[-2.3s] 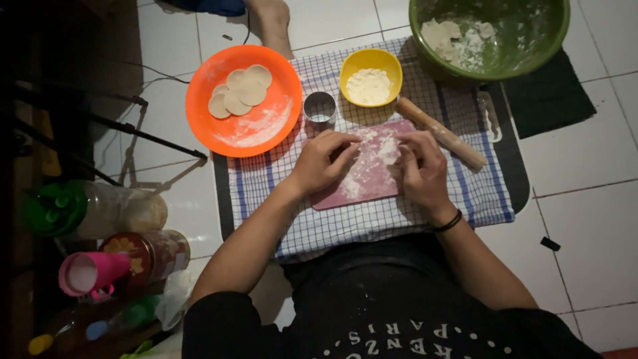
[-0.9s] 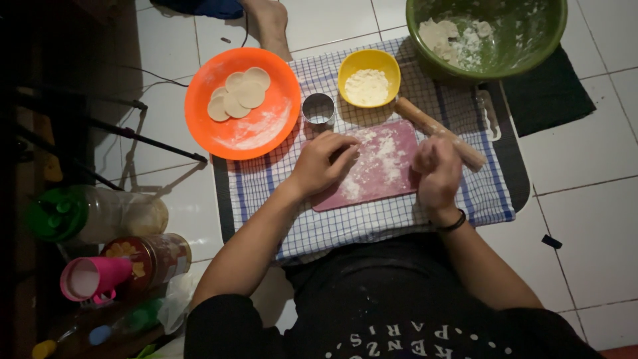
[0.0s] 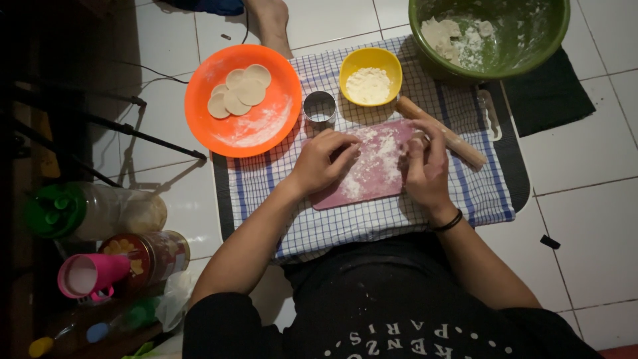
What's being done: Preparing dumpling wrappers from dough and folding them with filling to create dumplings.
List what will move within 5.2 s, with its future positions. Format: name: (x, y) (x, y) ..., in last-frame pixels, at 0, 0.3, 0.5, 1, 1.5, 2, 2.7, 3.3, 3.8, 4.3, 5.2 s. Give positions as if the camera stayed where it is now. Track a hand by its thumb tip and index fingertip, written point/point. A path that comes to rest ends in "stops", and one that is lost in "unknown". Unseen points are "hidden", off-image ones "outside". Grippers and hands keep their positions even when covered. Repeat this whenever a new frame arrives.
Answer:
small piece of dough: (420, 143) hidden hidden hidden hidden (420, 139) (418, 135) (400, 140) (386, 146) (373, 159) (365, 159)
left hand: (356, 150)/(358, 144) (355, 150)/(358, 143) (356, 150)/(358, 143) (356, 149)/(358, 142) (355, 149)/(358, 142) (356, 150)/(357, 143) (356, 149)/(357, 142) (357, 151)/(358, 143) (357, 151)/(359, 143) (368, 164)/(368, 142) (365, 161)/(369, 152)
right hand: (419, 136)/(415, 118) (413, 142)/(401, 136) (410, 142)/(395, 145) (416, 146)/(409, 182) (424, 149)/(416, 180) (404, 143)/(406, 130) (410, 136)/(420, 106) (398, 146)/(400, 130) (389, 150)/(389, 136) (378, 158)/(373, 147) (365, 174)/(371, 147)

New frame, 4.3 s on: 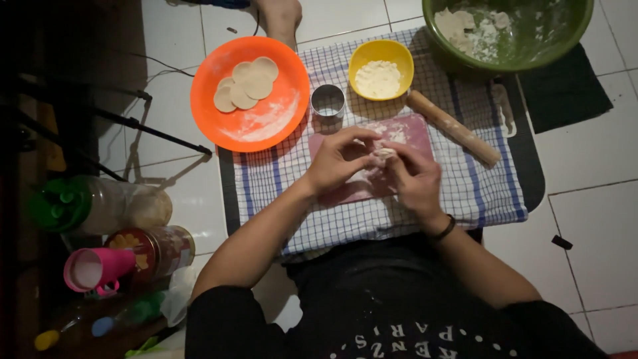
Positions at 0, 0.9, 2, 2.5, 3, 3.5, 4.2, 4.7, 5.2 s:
small piece of dough: (385, 155) (377, 154) (370, 136) (381, 112) (370, 130) (371, 133) (369, 133) (419, 179) (391, 160)
left hand: (380, 160)/(381, 137) (377, 156)/(381, 147) (369, 135)/(370, 127) (359, 114)/(362, 114) (368, 125)/(372, 114) (366, 128)/(367, 115) (369, 132)/(371, 116) (361, 127)/(367, 123) (358, 125)/(364, 123)
right hand: (391, 154)/(385, 143) (378, 169)/(383, 142) (368, 148)/(373, 117) (383, 123)/(378, 103) (368, 136)/(364, 125) (367, 146)/(358, 122) (367, 144)/(369, 117) (417, 198)/(420, 179) (540, 299)/(521, 253)

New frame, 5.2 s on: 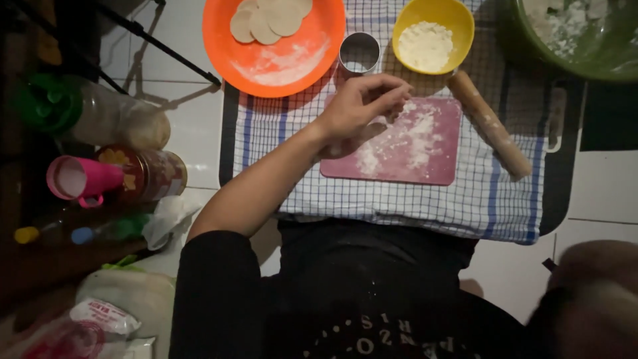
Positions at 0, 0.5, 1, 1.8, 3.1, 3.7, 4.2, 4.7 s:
small piece of dough: (431, 134) (408, 113) (409, 107) (410, 97) (410, 97) (413, 91) (422, 93) (424, 97)
left hand: (404, 88)/(410, 88) (412, 91)/(420, 88) (411, 107)/(416, 89) (411, 98)/(418, 81) (412, 111)/(409, 88) (420, 112)/(421, 84) stops
right hand: (538, 311)/(535, 262) (397, 122)/(409, 93) (396, 121)/(412, 89) (404, 108)/(415, 55) (406, 106)/(418, 122) (418, 91)/(418, 118) (413, 95)/(429, 120) (438, 88)/(427, 120)

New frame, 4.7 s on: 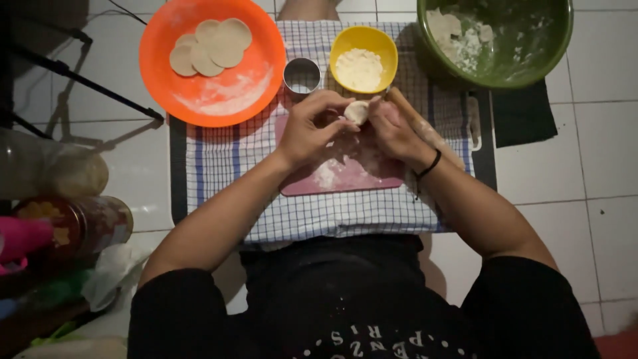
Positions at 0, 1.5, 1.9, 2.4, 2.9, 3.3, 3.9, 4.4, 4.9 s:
small piece of dough: (357, 112) (355, 111) (352, 113) (350, 114) (348, 108) (346, 116) (346, 109) stops
left hand: (358, 127)/(354, 102) (354, 115)/(359, 100) (351, 112)/(354, 107) (353, 119)/(349, 112) (350, 109)/(350, 98) (352, 118)/(356, 103) (348, 112)/(348, 97) (345, 110)/(348, 100) (345, 104)/(346, 96)
right hand: (367, 103)/(364, 132) (344, 129)/(350, 125) (347, 125)/(352, 131) (345, 127)/(357, 131) (339, 128)/(351, 130) (339, 129)/(353, 135) (341, 123)/(356, 134) (346, 118)/(355, 130) (340, 122)/(350, 130)

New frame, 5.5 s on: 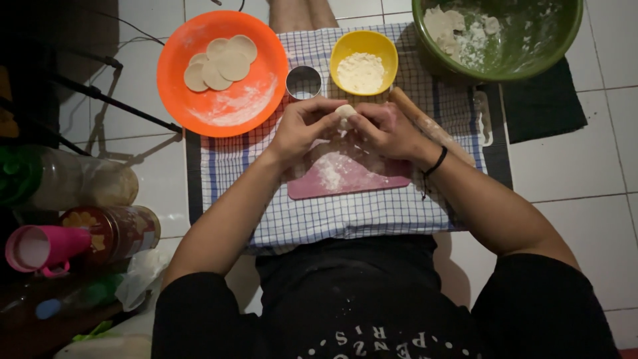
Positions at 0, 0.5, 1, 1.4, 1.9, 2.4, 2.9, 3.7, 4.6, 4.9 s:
left hand: (344, 116)/(347, 101) (339, 110)/(340, 99) (343, 117)/(347, 103) (346, 113)/(348, 102) (348, 109)/(346, 97) (348, 121)/(347, 114) (355, 123)/(353, 119) (349, 119)/(348, 112) (347, 114)/(348, 114) (351, 117)/(348, 104)
right hand: (349, 118)/(350, 132) (346, 123)/(349, 133) (346, 125)/(355, 137) (348, 123)/(355, 134) (343, 119)/(352, 134) (344, 132)/(357, 142) stops

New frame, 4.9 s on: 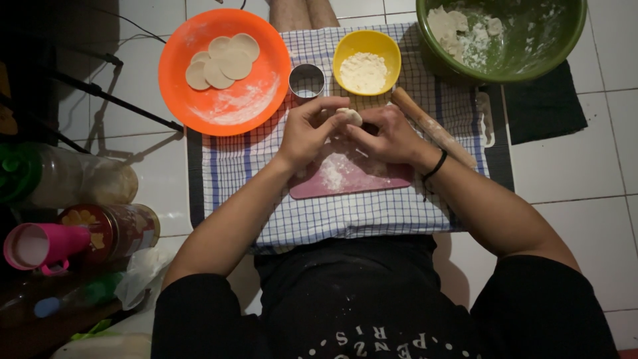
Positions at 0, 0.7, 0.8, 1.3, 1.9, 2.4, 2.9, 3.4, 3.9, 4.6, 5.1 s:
small piece of dough: (350, 118) (349, 107) (351, 104) (348, 110) (351, 111) (350, 116) (348, 117) (350, 117) (348, 116) (349, 115) (351, 110)
left hand: (352, 116)/(350, 103) (349, 114)/(347, 89) (347, 113)/(345, 86) (345, 110)/(345, 93) (345, 109)/(345, 99) (349, 113)/(346, 107) (351, 115)/(356, 106) (353, 118)/(360, 105) (349, 116)/(348, 107) (346, 118)/(348, 109) (348, 110)/(353, 103)
right hand: (344, 129)/(360, 138) (344, 124)/(357, 134) (348, 119)/(358, 132) (344, 128)/(357, 138) (348, 122)/(362, 138) (345, 127)/(362, 138) (344, 129)/(360, 139) (346, 125)/(362, 141) (346, 125)/(360, 137) (350, 122)/(352, 127) (349, 122)/(351, 124)

